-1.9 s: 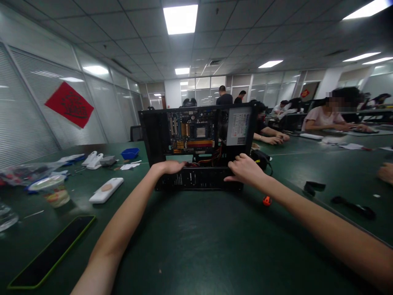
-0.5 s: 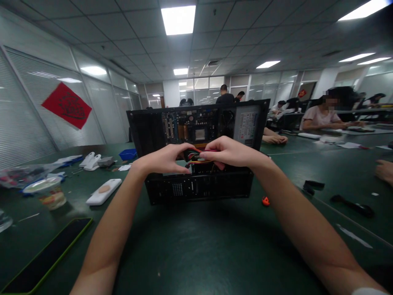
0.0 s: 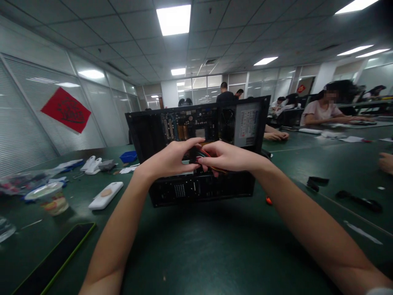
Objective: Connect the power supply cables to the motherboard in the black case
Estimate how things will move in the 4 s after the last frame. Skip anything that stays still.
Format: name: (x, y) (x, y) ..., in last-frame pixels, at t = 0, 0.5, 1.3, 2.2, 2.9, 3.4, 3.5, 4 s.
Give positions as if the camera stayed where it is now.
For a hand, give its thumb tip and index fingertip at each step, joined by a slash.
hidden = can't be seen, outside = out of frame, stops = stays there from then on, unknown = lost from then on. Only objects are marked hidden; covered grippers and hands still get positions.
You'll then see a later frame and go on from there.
left hand: (198, 167)/(208, 143) (196, 163)/(207, 140) (195, 163)/(207, 144) (190, 145)/(190, 143) (196, 159)/(197, 159) stops
right hand: (196, 165)/(201, 167) (196, 157)/(198, 163) (192, 162)/(197, 166) (202, 142)/(195, 136) (211, 162)/(210, 160) (211, 163)/(210, 162) (211, 164)/(210, 162) (206, 159)/(203, 158)

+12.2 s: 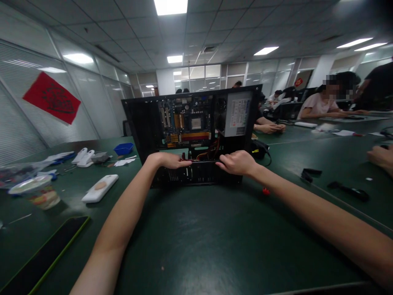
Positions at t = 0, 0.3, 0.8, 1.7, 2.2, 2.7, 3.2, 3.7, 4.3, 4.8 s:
multicolored power cable bundle: (206, 153) (206, 153) (197, 155) (221, 151) (226, 151) (217, 156) (215, 157) (218, 158) (215, 159) (213, 161)
left hand: (193, 162)/(181, 168) (189, 165)/(182, 170) (191, 152)/(188, 151) (200, 147)/(193, 139) (199, 170)/(209, 149) (205, 155)/(211, 133) (202, 151)/(207, 125) (200, 151)/(208, 130) (203, 154)/(207, 135) (204, 158)/(206, 141)
right hand: (217, 162)/(225, 161) (221, 164)/(229, 164) (201, 150)/(201, 148) (206, 136)/(199, 131) (213, 133)/(207, 130) (209, 139)/(203, 132) (206, 143)/(199, 132) (202, 148)/(196, 133) (204, 150)/(198, 124) (202, 148)/(195, 129)

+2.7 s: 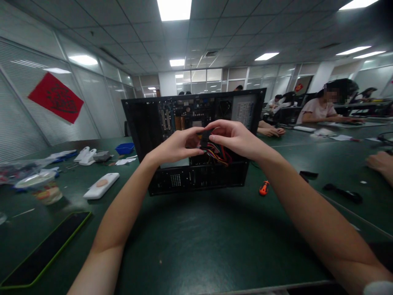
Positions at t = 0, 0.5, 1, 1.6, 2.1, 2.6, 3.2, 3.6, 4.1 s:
multicolored power cable bundle: (212, 147) (211, 150) (214, 150) (211, 153) (210, 154) (209, 156) (212, 150) (207, 143) (203, 146)
left hand: (204, 154)/(210, 134) (201, 151)/(207, 126) (200, 150)/(208, 130) (202, 154)/(206, 136) (203, 157)/(206, 141) (202, 157)/(204, 144) (203, 144)/(207, 129) (198, 134)/(201, 127) (196, 141)/(199, 139)
right hand: (208, 139)/(203, 132) (205, 142)/(199, 132) (201, 148)/(196, 134) (203, 150)/(199, 125) (202, 147)/(195, 130) (200, 152)/(194, 132) (202, 140)/(201, 123) (211, 130)/(201, 118) (207, 138)/(204, 139)

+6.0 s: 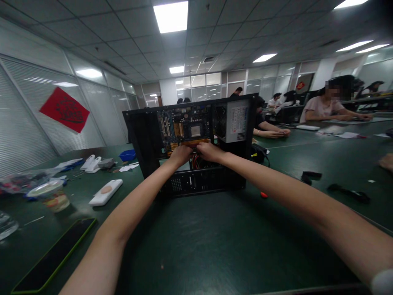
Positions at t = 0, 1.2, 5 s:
black computer case: (193, 147) (193, 147) (134, 166)
right hand: (198, 154)/(197, 152) (205, 152)/(202, 154) (99, 198)/(110, 200)

